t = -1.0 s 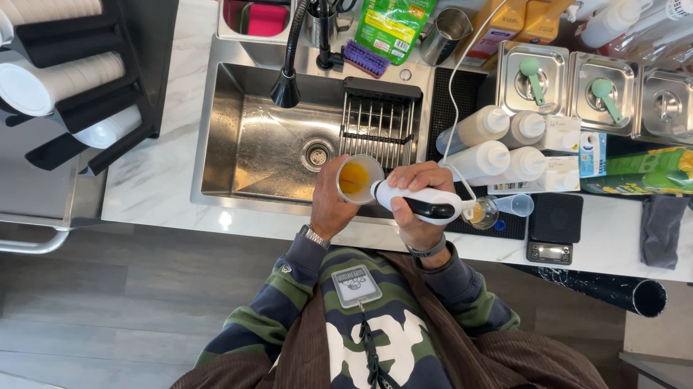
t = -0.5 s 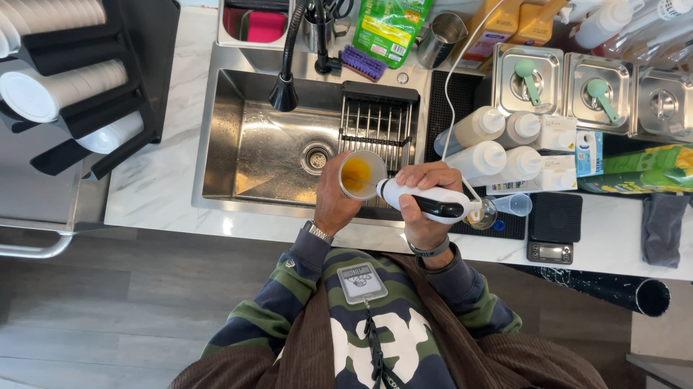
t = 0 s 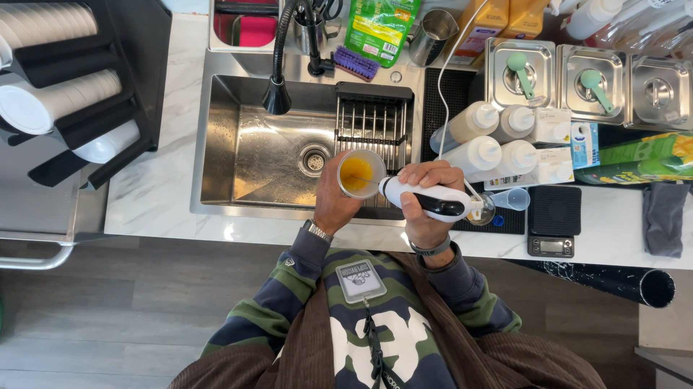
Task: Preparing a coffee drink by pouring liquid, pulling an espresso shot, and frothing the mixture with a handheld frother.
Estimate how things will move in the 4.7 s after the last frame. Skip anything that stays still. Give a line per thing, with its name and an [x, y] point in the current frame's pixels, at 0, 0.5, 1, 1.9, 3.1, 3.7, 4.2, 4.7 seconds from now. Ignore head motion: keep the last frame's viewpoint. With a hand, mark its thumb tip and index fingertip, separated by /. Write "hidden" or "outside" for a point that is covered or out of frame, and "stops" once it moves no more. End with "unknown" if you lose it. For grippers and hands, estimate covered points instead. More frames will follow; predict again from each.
clear plastic cup with yellow mixture: [360, 174] [354, 182] [356, 180] [349, 188] [349, 188] [351, 188] [353, 185] [353, 175]
left hand: [375, 186]/[350, 150] [373, 188]/[348, 156] [370, 188]/[346, 159] [371, 192]/[341, 165] [369, 191]/[339, 166] [370, 190]/[342, 165] [372, 189]/[343, 162] [368, 180]/[345, 155]
right hand: [404, 189]/[426, 186] [398, 191]/[420, 188] [396, 193]/[418, 188] [389, 197]/[410, 192] [391, 197]/[413, 191] [390, 195]/[411, 189] [390, 192]/[412, 187] [392, 183]/[414, 180]

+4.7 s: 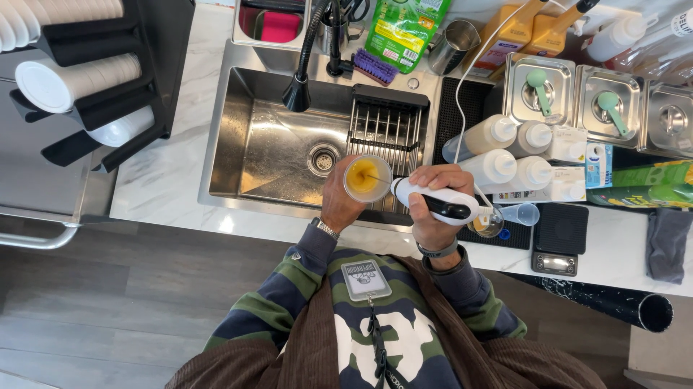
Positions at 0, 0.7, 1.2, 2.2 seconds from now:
clear plastic cup with yellow mixture: [367, 178] [375, 166] [395, 127] [226, 177]
white and black handheld frother: [437, 201] [437, 187] [494, 125] outside
left hand: [381, 184]/[361, 158] [391, 174]/[373, 144] [399, 137]/[386, 111] [254, 172]/[213, 166]
right hand: [410, 190]/[433, 189] [413, 173]/[433, 175] [488, 142]/[504, 111] outside

